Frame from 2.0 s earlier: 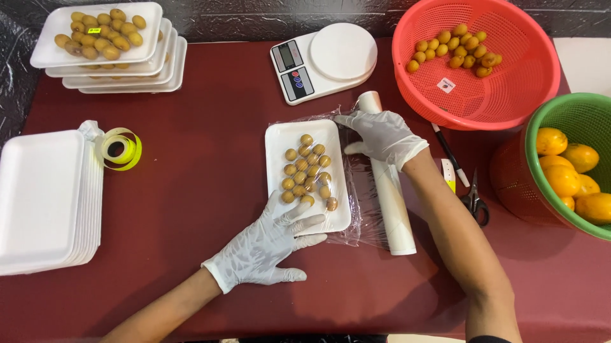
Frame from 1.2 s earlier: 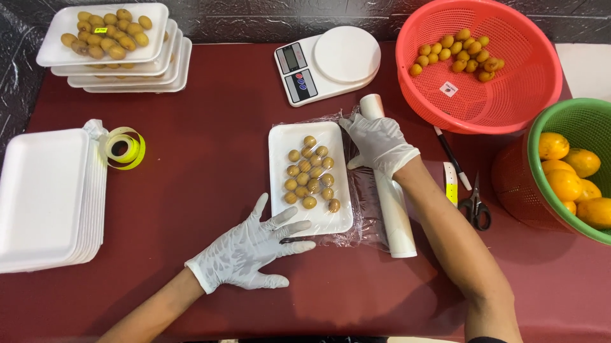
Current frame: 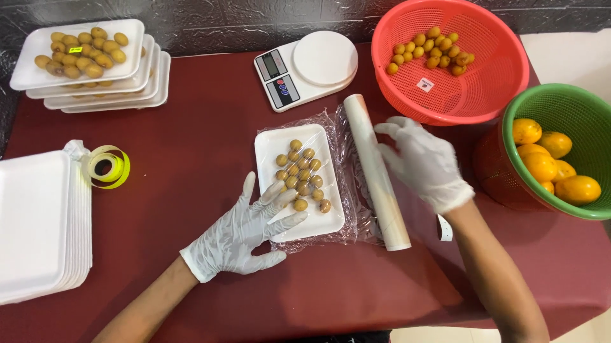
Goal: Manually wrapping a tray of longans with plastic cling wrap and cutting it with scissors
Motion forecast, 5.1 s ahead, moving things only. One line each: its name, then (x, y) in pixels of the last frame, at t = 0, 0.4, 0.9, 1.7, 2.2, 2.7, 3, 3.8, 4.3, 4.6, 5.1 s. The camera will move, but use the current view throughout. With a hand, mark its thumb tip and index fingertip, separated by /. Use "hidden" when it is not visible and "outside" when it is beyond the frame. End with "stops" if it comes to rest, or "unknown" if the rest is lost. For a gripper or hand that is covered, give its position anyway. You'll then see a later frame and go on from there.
black-handled scissors: (460, 195) (460, 195) (457, 193) (406, 283) (391, 270) (383, 259) (383, 256) (378, 253) (385, 252) (386, 252) (380, 247)
left hand: (287, 250)/(302, 213) (289, 232)/(302, 196) (295, 204)/(311, 171) (341, 231)/(356, 227) (348, 231)/(360, 228) (349, 230)/(361, 229) (349, 229)/(362, 227) (359, 237)/(360, 229) (348, 133)/(354, 108) (359, 124)/(360, 101) (364, 122)/(365, 92)
right hand: (378, 146)/(378, 133) (461, 191)/(457, 178) (449, 204)/(462, 185) (397, 300)/(384, 270) (374, 271)/(367, 272) (372, 265)/(365, 256) (369, 263)/(363, 259) (366, 251)/(354, 249) (370, 247)/(360, 249) (370, 250)/(361, 248) (365, 246)/(364, 236)

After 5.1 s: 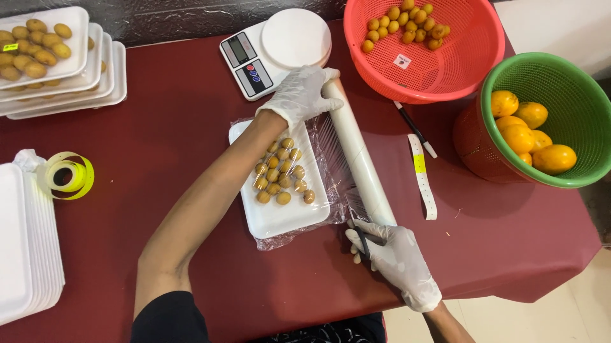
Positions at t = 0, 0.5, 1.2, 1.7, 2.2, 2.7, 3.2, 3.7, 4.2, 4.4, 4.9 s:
black-handled scissors: (360, 235) (358, 229) (355, 219) (353, 208) (350, 199) (343, 185) (339, 175) (338, 170) (342, 171) (340, 169) (334, 159)
left hand: (339, 104)/(338, 72) (340, 102)/(338, 71) (341, 103)/(340, 73) (340, 103)/(339, 73) (341, 103)/(341, 73) (341, 103)/(340, 74) (340, 99)/(338, 77) (322, 81)/(336, 80) (320, 82)/(339, 82) (323, 84)/(341, 84) (330, 85)/(339, 80)
right hand: (348, 233)/(347, 222) (346, 224)/(344, 221) (338, 216)/(339, 226) (339, 207)/(341, 201) (335, 191)/(336, 204) (328, 184)/(337, 176) (328, 173)/(334, 164) (328, 170)/(331, 164) (329, 171)/(335, 170) (325, 170)/(328, 183) (319, 160)/(324, 153)

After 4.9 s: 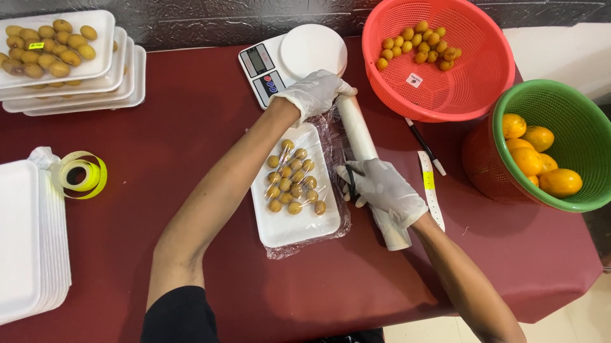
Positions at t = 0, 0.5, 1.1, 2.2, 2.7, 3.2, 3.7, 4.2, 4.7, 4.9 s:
black-handled scissors: (349, 173) (346, 165) (345, 157) (339, 148) (338, 139) (336, 135) (333, 130) stops
left hand: (348, 101)/(357, 97) (357, 100)/(352, 95) (360, 97)/(349, 95) (360, 100)/(348, 94) (359, 99)/(347, 97) (360, 103)/(346, 101) (358, 104)/(347, 98) (339, 104)/(347, 93) (327, 98)/(350, 95) (323, 96)/(350, 96)
right hand: (336, 174)/(339, 166) (332, 163)/(336, 159) (331, 157)/(339, 150) (327, 148)/(331, 139) (330, 135)/(332, 136) (324, 132)/(325, 136) (324, 128)/(330, 125) (325, 126)/(327, 120) (321, 127)/(322, 117) (325, 124)/(325, 120)

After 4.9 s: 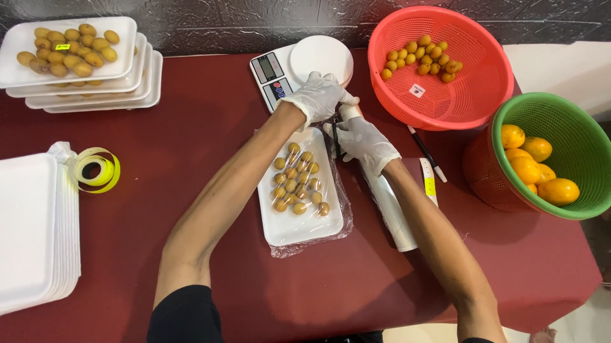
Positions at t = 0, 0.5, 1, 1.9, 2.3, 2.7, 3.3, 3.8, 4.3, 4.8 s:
roll of cling wrap: (378, 175) (383, 174) (384, 173) (384, 173) (385, 172) (385, 172) (384, 173) (385, 159) (285, 195) (145, 207)
black-handled scissors: (335, 133) (347, 140) (346, 136) (342, 134) (340, 135) (372, 152) (453, 216) (495, 235) (423, 175) (363, 138)
left hand: (329, 103)/(355, 104) (329, 103)/(355, 106) (325, 108)/(351, 105) (324, 123)/(355, 100) (323, 128)/(355, 101) (351, 108)/(343, 92) (348, 94)/(334, 103) (333, 69)/(329, 91) (181, 212)/(198, 215) (87, 299)/(105, 288)
right hand: (331, 129)/(330, 125) (328, 135)/(333, 149) (330, 134)/(333, 145) (326, 127)/(336, 134) (326, 134)/(335, 134) (365, 152)/(362, 151) (437, 216)/(438, 200) (488, 237)/(476, 215) (420, 178)/(397, 142) (362, 146)/(373, 137)

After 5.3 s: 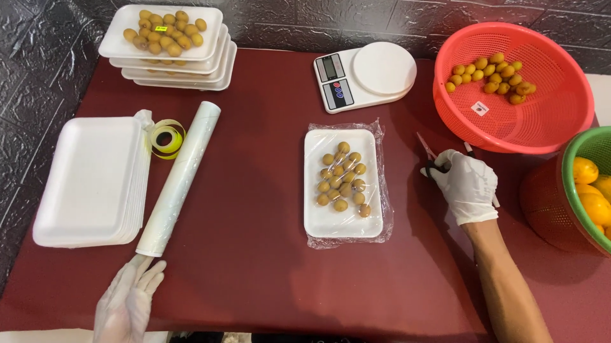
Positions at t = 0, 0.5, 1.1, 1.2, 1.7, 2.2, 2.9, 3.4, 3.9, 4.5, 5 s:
black-handled scissors: (432, 160) (429, 167) (454, 163) stops
left hand: (127, 270)/(142, 255) (193, 220)/(196, 201) (329, 130)/(312, 120) (322, 128)/(319, 125) (320, 128)/(317, 125) (317, 127)/(315, 120) (322, 130)/(320, 124) (322, 132)/(320, 123) (319, 132)/(319, 127) (290, 147)/(289, 143) (286, 154)/(284, 147)
right hand: (430, 171)/(439, 169) (423, 149)/(424, 145) (363, 130)/(365, 121) (363, 129)/(364, 123) (356, 122)/(358, 118) (360, 121)/(356, 122) (373, 135)/(384, 126) (367, 120)/(372, 125) (367, 117)/(373, 113) (391, 198)/(392, 191) (392, 190)/(392, 191)

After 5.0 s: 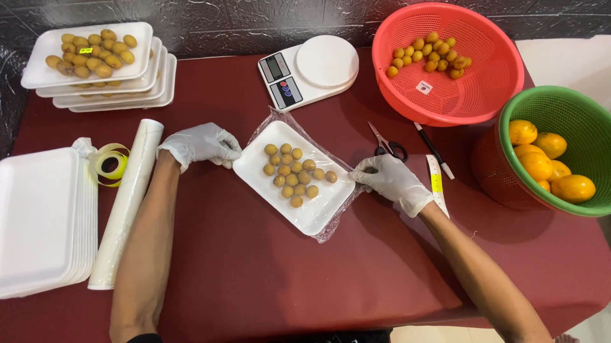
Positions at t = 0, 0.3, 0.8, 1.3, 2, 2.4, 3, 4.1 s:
white foam tray of longans with cling film: (294, 177) (294, 172) (294, 163) (292, 157) (291, 157) (293, 164) (293, 163) (297, 186)
left hand: (241, 160)/(239, 153) (240, 161)/(239, 154) (238, 165)/(239, 160) (236, 171)/(237, 167) (240, 176)/(240, 170) (234, 175)/(234, 172) (255, 121)/(250, 120) (246, 132)/(232, 147)
right hand: (351, 178)/(351, 179) (351, 162)/(350, 162) (350, 167)/(354, 145) (347, 156)/(351, 127) (343, 165)/(350, 123) (358, 149)/(364, 127) (349, 132)/(347, 126) (358, 236)/(352, 226)

